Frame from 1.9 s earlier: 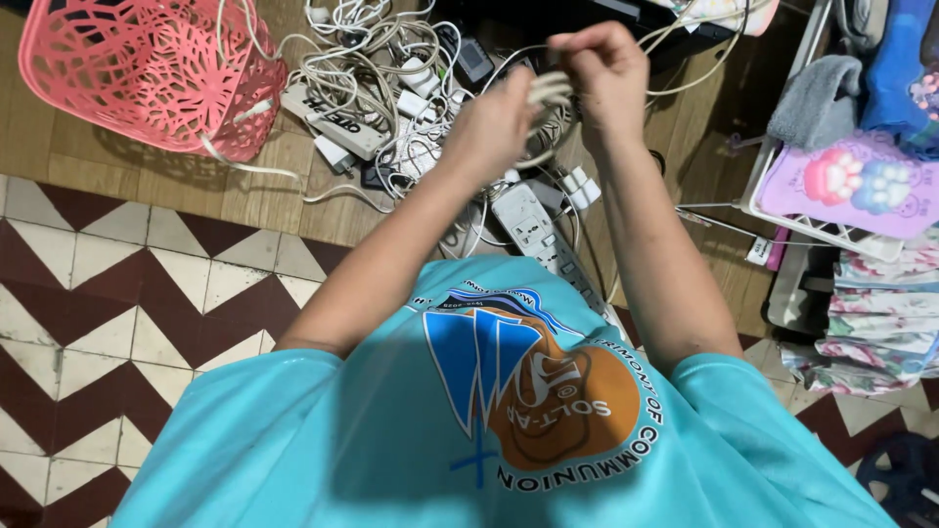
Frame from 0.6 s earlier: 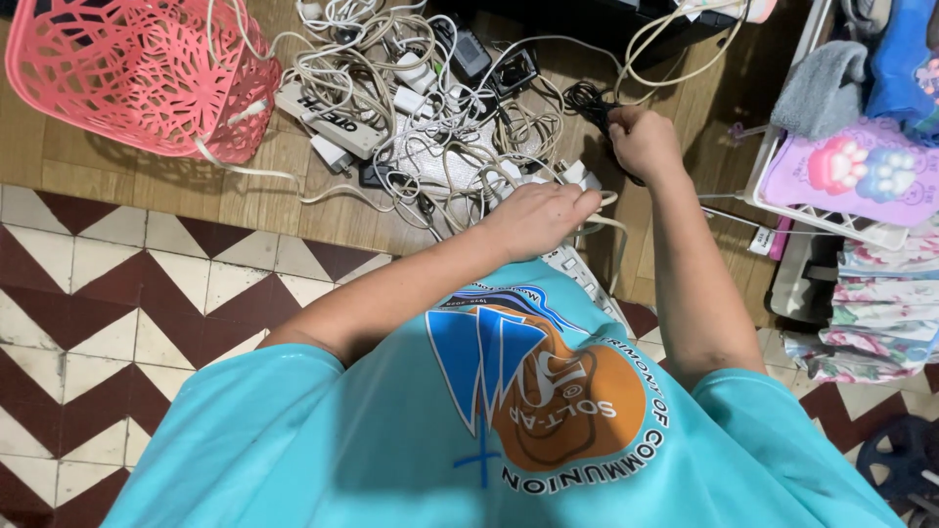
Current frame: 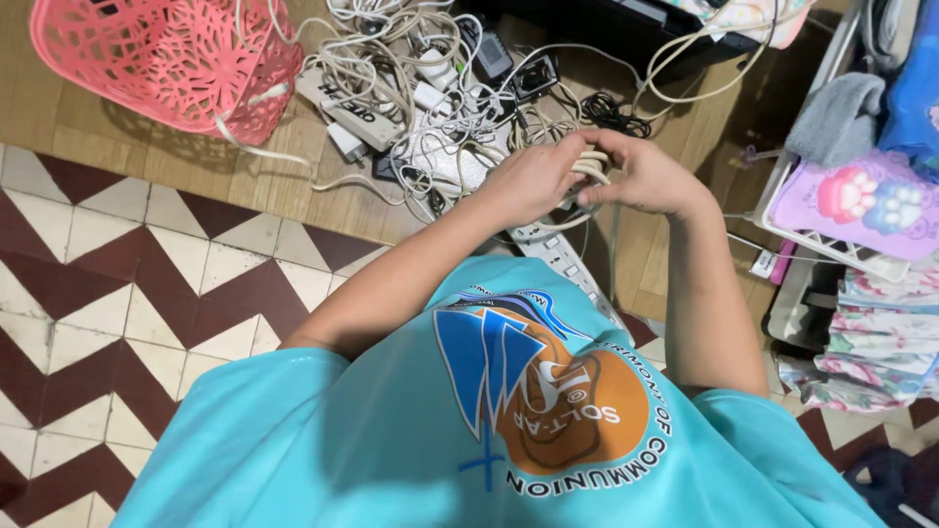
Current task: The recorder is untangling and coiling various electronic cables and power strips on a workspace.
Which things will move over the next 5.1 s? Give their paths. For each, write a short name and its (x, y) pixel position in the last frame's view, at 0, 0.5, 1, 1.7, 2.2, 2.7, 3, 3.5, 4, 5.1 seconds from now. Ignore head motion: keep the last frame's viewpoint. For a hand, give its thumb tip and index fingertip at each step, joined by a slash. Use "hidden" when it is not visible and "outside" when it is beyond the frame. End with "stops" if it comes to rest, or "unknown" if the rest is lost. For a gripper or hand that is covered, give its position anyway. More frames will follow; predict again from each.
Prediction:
large white power strip with coiled beige cord: (562, 264) (552, 253) (538, 241) (518, 229) (513, 227) (528, 237) (529, 237) (536, 249) stops
thin white cable bundle: (367, 9) (367, 9) (367, 9) (341, 7) outside (512, 44) (505, 70) (486, 135) (542, 151) (685, 135)
left hand: (577, 174)/(576, 149) (581, 160)/(587, 160) (519, 113)/(516, 130) (442, 141)/(447, 155) (446, 129)/(452, 145) (457, 127)/(462, 145) (460, 129)/(463, 143) (467, 132)/(472, 154) (449, 145)/(450, 159) (405, 134)/(408, 152)
right hand: (581, 210)/(567, 138) (580, 166)/(578, 91) (496, 53)/(485, 47) (354, 15)/(346, 8) outside (543, 20)/(537, 40) (529, 33)/(523, 44) (482, 150)/(487, 148) (565, 162)/(557, 154) (718, 120)/(710, 123)

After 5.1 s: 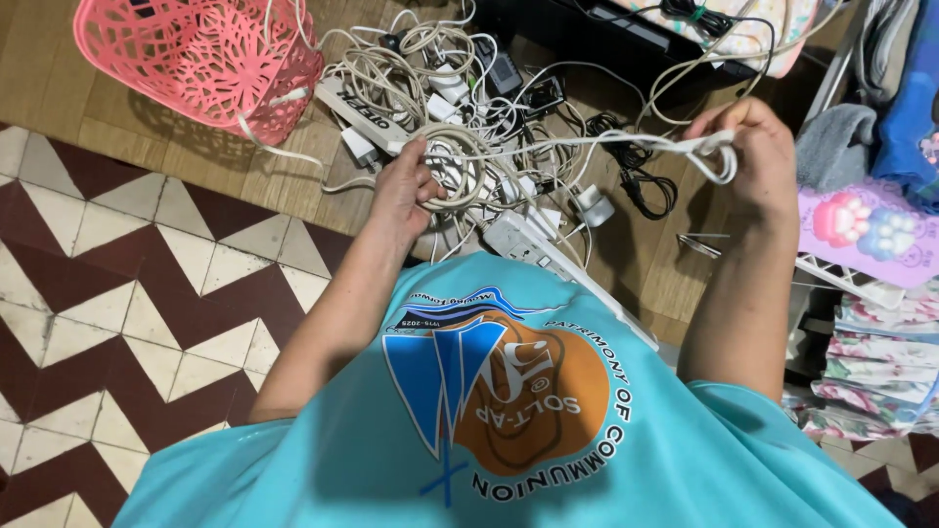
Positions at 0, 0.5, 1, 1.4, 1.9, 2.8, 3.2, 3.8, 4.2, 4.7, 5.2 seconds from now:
large white power strip with coiled beige cord: (540, 257) (568, 275) (573, 281) (563, 271) (561, 267) (568, 278) (556, 272) (571, 279) (564, 274) (559, 269) (553, 263)
thin white cable bundle: (701, 151) (738, 68) (566, 102) (495, 124) stops
left hand: (422, 139)/(424, 157) (546, 254)/(537, 241) (555, 288)/(533, 266) (541, 277)/(513, 258) (528, 255)/(519, 240) (528, 165)/(520, 186) (503, 129)/(514, 171) (509, 153)/(520, 168) (519, 161)/(531, 165) (529, 174)/(530, 153) (531, 173)/(512, 120)
right hand: (736, 136)/(728, 139) (813, 55)/(787, 59) (606, 87)/(616, 56) (414, 182)/(394, 173) (417, 150)/(416, 151) (592, 118)/(597, 110) (600, 159)/(611, 150) (544, 170)/(553, 170) (538, 174)/(547, 174) (537, 185)/(544, 188) (542, 183)/(551, 187)

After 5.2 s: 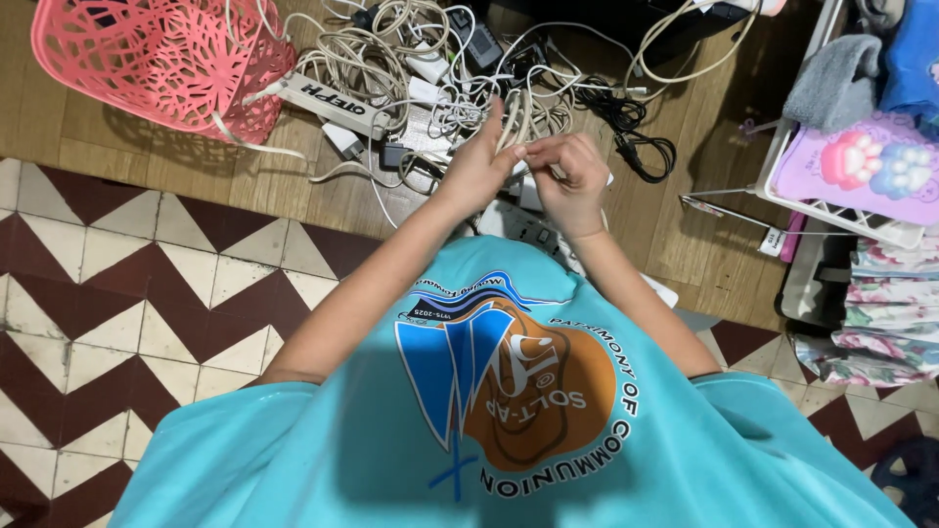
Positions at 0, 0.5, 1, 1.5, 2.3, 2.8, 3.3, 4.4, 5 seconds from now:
large white power strip with coiled beige cord: (550, 239) (562, 252) (560, 250) (570, 250) (575, 254) (577, 255) (578, 258) (565, 262) (554, 259)
left hand: (520, 148)/(495, 94) (522, 148)/(528, 124) (519, 153)/(524, 127) (530, 164)/(529, 139) (532, 161)/(531, 140) (535, 167)/(536, 143) (535, 170)/(540, 143) (524, 186)/(534, 159) (535, 178)/(544, 153)
right hand: (531, 157)/(540, 160) (532, 152)/(526, 152) (523, 145)/(533, 133) (548, 119)/(552, 111) (536, 156)/(540, 147) (543, 162)/(549, 154) (558, 166)/(544, 150) (544, 188)/(546, 181) (562, 178)/(571, 171)

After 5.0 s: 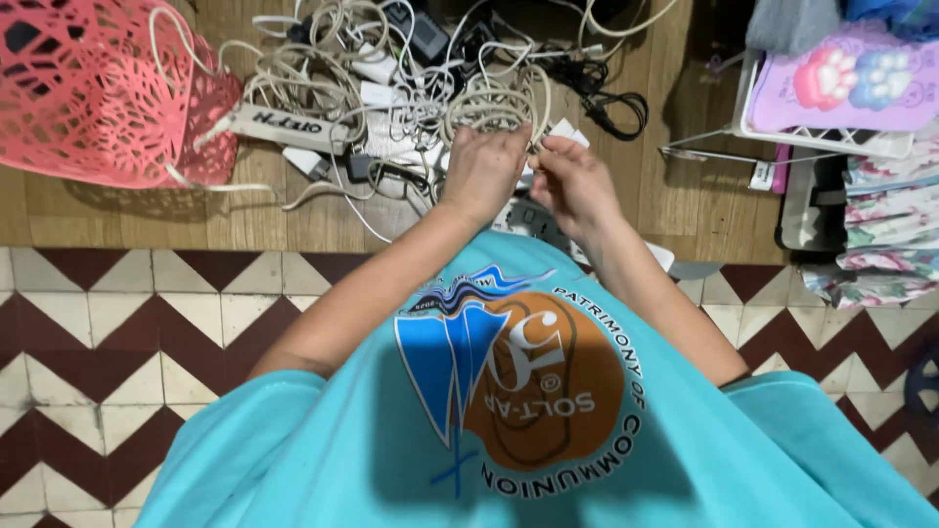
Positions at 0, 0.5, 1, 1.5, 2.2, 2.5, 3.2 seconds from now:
large white power strip with coiled beige cord: (558, 232) (572, 236) (562, 228) (577, 232) (568, 230) (567, 227) (583, 231)
left hand: (523, 154)/(528, 126) (530, 151)/(534, 129) (526, 149)/(542, 117) (531, 148)/(537, 112) (522, 162)/(552, 104) (516, 147)/(529, 72) (517, 146)/(536, 60)
right hand: (550, 148)/(559, 139) (553, 150)/(551, 134) (553, 127)/(552, 140) (558, 136)/(562, 118) (544, 126)/(551, 144) (562, 130)/(563, 129) (556, 129)/(559, 120)

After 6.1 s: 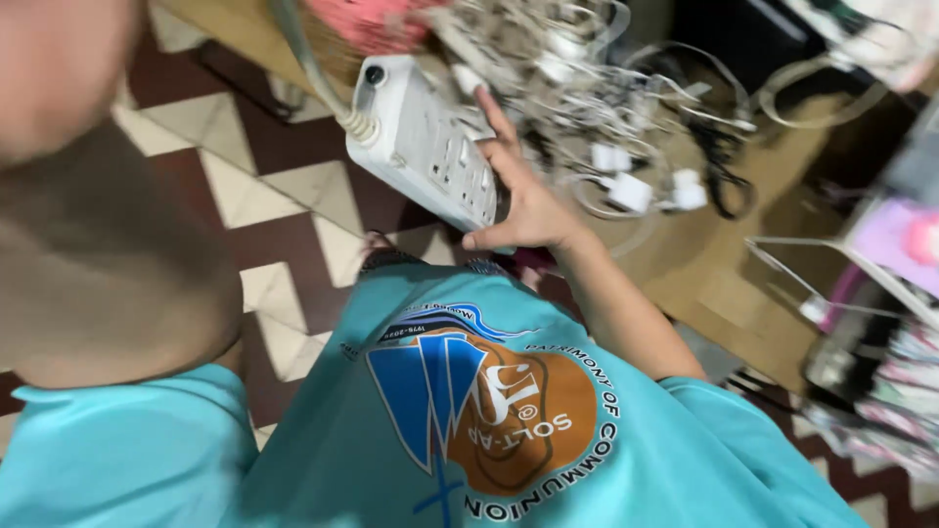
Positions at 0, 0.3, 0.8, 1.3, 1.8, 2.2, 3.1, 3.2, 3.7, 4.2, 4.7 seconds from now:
large white power strip with coiled beige cord: (428, 150) (365, 109) (225, 156) (118, 199) (86, 190) (91, 181) (122, 207) (129, 203) (133, 172) (167, 163) (190, 163)
left hand: (152, 18)/(157, 16) outside unknown
right hand: (470, 248)/(459, 154) (412, 211)/(420, 122) (351, 196)/(354, 118) (267, 210)/(240, 146) (209, 202)/(165, 135) (190, 192)/(163, 133) (296, 89)/(291, 85) (306, 67)/(298, 64) (263, 141)/(240, 87) (291, 156)/(292, 143) (324, 182)/(336, 168)

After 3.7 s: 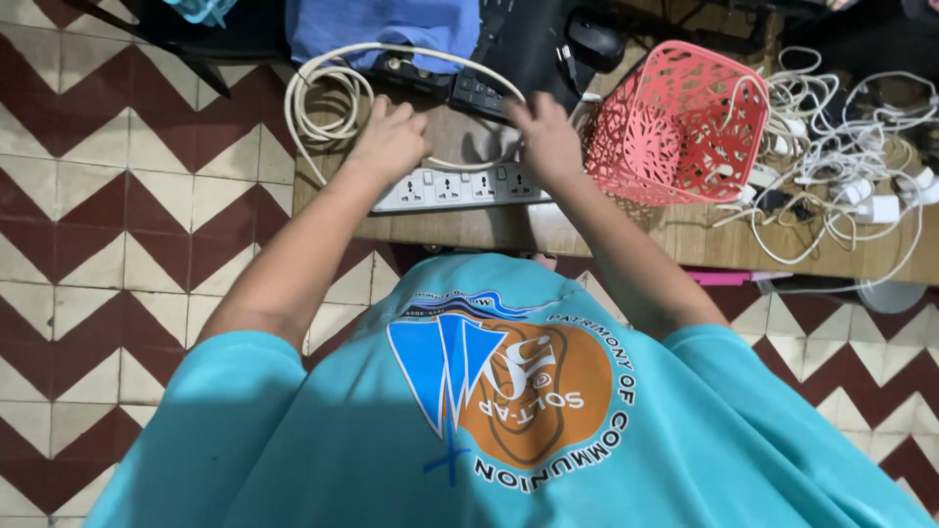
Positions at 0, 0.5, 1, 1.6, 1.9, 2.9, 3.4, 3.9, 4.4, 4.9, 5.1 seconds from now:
large white power strip with coiled beige cord: (462, 188) (478, 177) (493, 173) (512, 166) (588, 157) stops
small beige power strip with cord: (847, 166) (847, 166) (847, 166) (847, 166) (847, 166) (847, 166) (847, 166) (804, 164) (767, 162) outside outside
left hand: (416, 155)/(418, 155) (345, 68)/(313, 28) (414, 89)/(428, 75) (442, 74)/(447, 40) (559, 93)/(569, 67) (798, 142)/(787, 119) (751, 98)/(735, 87) (877, 182)/(906, 162) (865, 82)/(887, 69) (779, 104)/(792, 95) (733, 115)/(751, 103)
right hand: (529, 146)/(511, 102) (545, 156)/(543, 145) (570, 177)/(574, 162) (601, 187)/(607, 160) (702, 176)/(719, 145) (916, 194)/(906, 188) (810, 190)/(817, 163) (769, 177)/(793, 152) (800, 178)/(803, 155) outside/(930, 146) outside/(922, 159)

